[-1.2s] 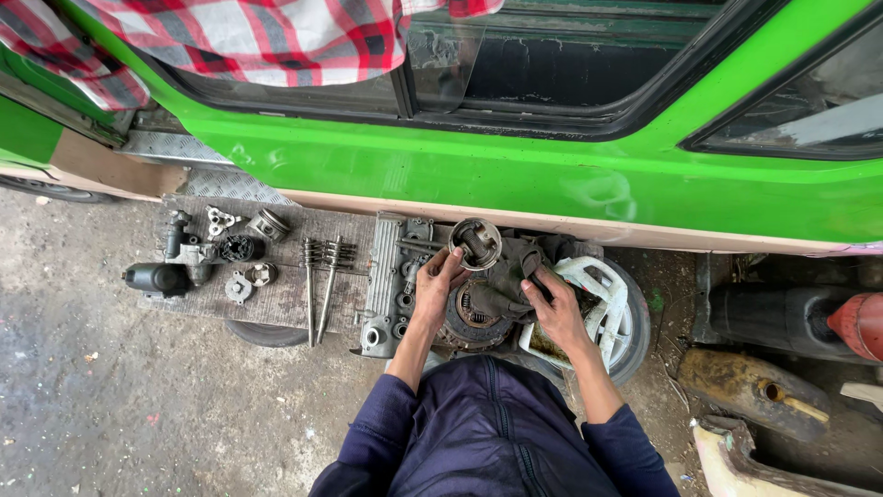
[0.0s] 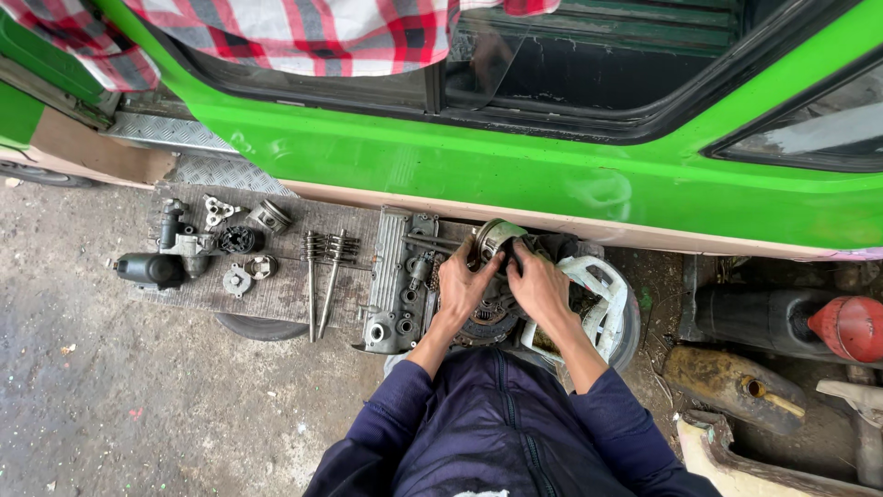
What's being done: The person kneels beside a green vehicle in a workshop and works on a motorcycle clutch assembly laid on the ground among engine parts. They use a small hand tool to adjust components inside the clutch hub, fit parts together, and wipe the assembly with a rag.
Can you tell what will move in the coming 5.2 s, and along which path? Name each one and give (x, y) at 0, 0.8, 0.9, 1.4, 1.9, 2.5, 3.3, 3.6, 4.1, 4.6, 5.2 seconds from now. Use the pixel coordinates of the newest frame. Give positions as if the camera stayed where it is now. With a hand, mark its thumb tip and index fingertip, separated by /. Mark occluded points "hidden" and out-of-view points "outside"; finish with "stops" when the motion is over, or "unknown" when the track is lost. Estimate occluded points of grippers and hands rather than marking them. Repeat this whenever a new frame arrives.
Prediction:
round metal piston: (498, 242) (494, 251) (496, 254) (494, 256) (498, 260) (503, 253) (509, 254) (509, 249) (499, 255) (513, 267) (493, 260)
dark grey rag: (526, 260) (527, 283) (528, 284) (526, 286) (526, 292) (512, 300) (511, 298) (541, 270) (526, 295) stops
left hand: (501, 256)/(468, 237) (476, 257)/(472, 250) (475, 260)/(475, 252) (470, 260)/(478, 257) (473, 264)/(484, 254) (487, 264)/(474, 241) (503, 270)/(476, 239) (508, 270)/(477, 239) (495, 264)/(465, 243) (509, 276)/(485, 258) (492, 268)/(471, 254)
right hand: (512, 265)/(518, 239) (547, 291)/(545, 295) (547, 296)/(546, 299) (538, 300)/(540, 308) (539, 306)/(538, 308) (512, 306)/(520, 281) (505, 297)/(508, 275) (531, 295)/(531, 271) (550, 290)/(561, 268) (533, 305)/(523, 285) (540, 309)/(553, 292)

